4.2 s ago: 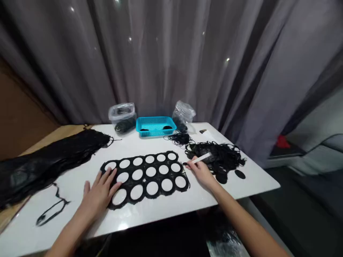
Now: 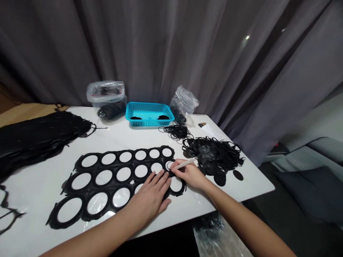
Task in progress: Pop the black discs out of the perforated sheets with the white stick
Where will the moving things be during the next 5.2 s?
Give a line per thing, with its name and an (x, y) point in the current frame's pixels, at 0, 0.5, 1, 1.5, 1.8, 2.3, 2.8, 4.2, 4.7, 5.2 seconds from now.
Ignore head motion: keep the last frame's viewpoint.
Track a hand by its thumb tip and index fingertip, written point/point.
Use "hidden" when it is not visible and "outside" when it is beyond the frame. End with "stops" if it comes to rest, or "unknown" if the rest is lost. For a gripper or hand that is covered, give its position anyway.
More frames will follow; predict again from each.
white stick: (184, 163) (192, 142) (177, 148) (176, 154) (182, 134) (166, 150) (161, 159) (170, 169) (167, 161) (203, 142)
bunch of thin black rings: (169, 166) (185, 143) (165, 152) (165, 153) (174, 134) (153, 155) (152, 156) (155, 170) (161, 155) (188, 145)
left hand: (170, 198)/(172, 180) (169, 200)/(173, 181) (165, 179)/(167, 164) (167, 178)/(168, 164) (166, 179)/(168, 165) (151, 178)/(153, 163) (152, 178)/(154, 163) (150, 196)/(156, 179) (149, 195)/(155, 179) (152, 221)/(159, 198)
right hand: (173, 169)/(173, 172) (187, 140)/(186, 144) (168, 154)/(169, 157) (167, 158)/(166, 160) (179, 134)/(178, 138) (155, 158)/(155, 160) (154, 162)/(153, 164) (158, 174)/(160, 178) (164, 159)/(163, 163) (191, 142)/(195, 147)

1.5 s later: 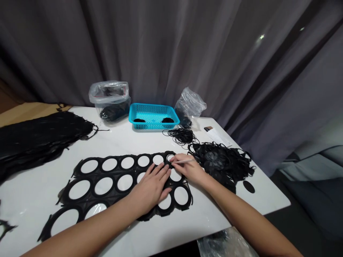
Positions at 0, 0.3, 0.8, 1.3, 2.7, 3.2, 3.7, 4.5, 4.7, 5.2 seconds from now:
white stick: (182, 161) (188, 139) (171, 156) (165, 166) (176, 178) (173, 168) (213, 149) (181, 194) (181, 195) (185, 174)
bunch of thin black rings: (170, 159) (180, 138) (157, 161) (156, 162) (159, 178) (166, 162) (195, 152) (162, 197) (162, 196) (175, 172)
left hand: (172, 187)/(173, 171) (170, 188)/(173, 172) (155, 186)/(157, 170) (156, 186)/(158, 170) (154, 207)/(160, 188) (153, 206)/(159, 188) (156, 238)/(163, 211) (163, 232)/(164, 208) stops
right hand: (172, 165)/(171, 167) (186, 139)/(184, 143) (160, 164)/(160, 167) (158, 169)/(157, 171) (162, 183)/(164, 188) (169, 166)/(168, 170) (199, 149)/(203, 154) (166, 203)/(166, 207) (167, 201)/(166, 206) (184, 172)/(180, 176)

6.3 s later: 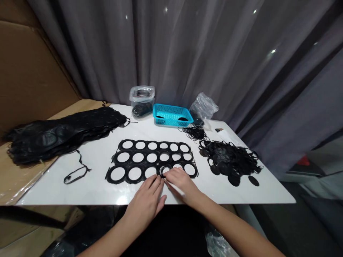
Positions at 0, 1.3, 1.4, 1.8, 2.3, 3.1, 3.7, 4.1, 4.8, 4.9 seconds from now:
white stick: (175, 186) (178, 140) (179, 139) (174, 146) (177, 154) (184, 136) (170, 141) stops
bunch of thin black rings: (165, 171) (174, 148) (176, 147) (166, 155) (163, 158) (178, 135) (162, 146) stops
left hand: (166, 194)/(166, 181) (160, 167)/(164, 160) (161, 168)/(164, 161) (159, 176)/(163, 164) (158, 176)/(162, 165) (157, 177)/(162, 166) (156, 163)/(159, 152) stops
right hand: (166, 183)/(163, 184) (176, 148)/(178, 149) (179, 146)/(180, 147) (167, 150)/(171, 152) (164, 160)/(169, 163) (180, 137)/(180, 140) (163, 144)/(167, 145) (162, 148)/(165, 150) stops

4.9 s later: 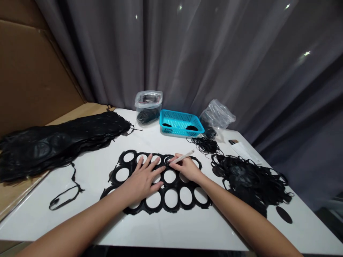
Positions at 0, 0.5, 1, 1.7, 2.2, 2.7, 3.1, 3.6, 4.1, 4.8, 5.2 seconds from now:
white stick: (182, 157) (176, 171) (182, 159) (190, 147) (213, 138) (185, 155) (176, 163) (169, 157) (162, 174) (158, 146) (151, 155)
bunch of thin black rings: (168, 161) (168, 162) (168, 161) (180, 146) (195, 142) (168, 168) (163, 174) (160, 157) (156, 159) (147, 155) (140, 160)
left hand: (161, 183)/(166, 168) (160, 183)/(165, 168) (161, 183)/(167, 168) (161, 183)/(166, 168) (162, 183)/(166, 168) (163, 165)/(165, 160) (157, 168)/(160, 162) (149, 180)/(155, 169) (148, 180)/(154, 169) (138, 183)/(139, 170) (138, 184)/(140, 170)
right hand: (170, 164)/(171, 165) (169, 167)/(168, 171) (170, 164)/(169, 165) (184, 145)/(183, 149) (195, 138)/(201, 141) (171, 162)/(176, 163) (169, 169)/(172, 168) (156, 164)/(158, 166) (156, 166)/(155, 170) (144, 155)/(150, 155) (140, 164)/(144, 166)

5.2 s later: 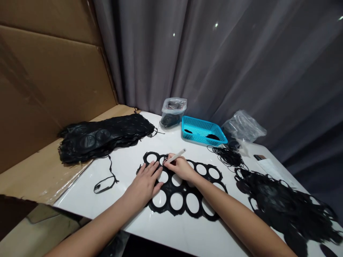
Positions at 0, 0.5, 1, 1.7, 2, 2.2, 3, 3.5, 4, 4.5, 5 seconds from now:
white stick: (176, 156) (172, 160) (193, 134) (171, 141) (174, 142) (168, 146) (162, 154) (161, 151) (179, 143) (160, 168) (155, 182)
bunch of thin black rings: (165, 159) (165, 159) (186, 142) (158, 148) (159, 151) (155, 156) (151, 160) (155, 150) (164, 151) (146, 176) (145, 177)
left hand: (161, 182)/(163, 168) (160, 181)/(163, 169) (160, 181)/(163, 169) (151, 179)/(152, 167) (150, 179)/(151, 167) (151, 179)/(152, 168) (151, 180)/(151, 167) (150, 179)/(151, 167) (145, 183)/(147, 176) (144, 199)/(147, 185) (144, 199)/(148, 185)
right hand: (165, 163)/(169, 166) (172, 158)/(170, 161) (185, 138)/(188, 139) (158, 146)/(162, 149) (157, 147)/(162, 148) (154, 154)/(160, 155) (151, 162)/(156, 164) (159, 150)/(160, 153) (163, 148)/(166, 149) (149, 178)/(156, 179) (148, 185)/(152, 191)

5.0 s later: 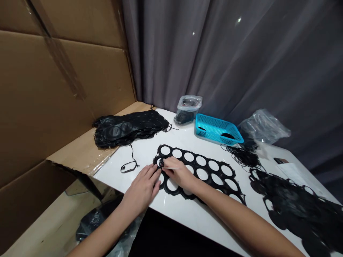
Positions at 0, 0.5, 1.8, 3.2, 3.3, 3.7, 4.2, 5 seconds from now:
white stick: (170, 168) (192, 134) (207, 134) (212, 143) (220, 139) (230, 153) (217, 169) (243, 152)
bunch of thin black rings: (161, 163) (180, 143) (197, 139) (206, 143) (208, 143) (209, 157) (203, 169) (223, 155)
left hand: (160, 181)/(163, 170) (159, 178)/(162, 168) (170, 184)/(174, 172) (183, 188)/(188, 176) (183, 187)/(188, 176) (200, 190)/(204, 177) (198, 192)/(204, 179) (209, 193)/(212, 178)
right hand: (163, 170)/(166, 175) (179, 138)/(184, 140) (198, 136)/(202, 138) (206, 145)/(207, 148) (211, 141)/(214, 143) (213, 155)/(218, 158) (205, 172)/(213, 176) (225, 154)/(229, 157)

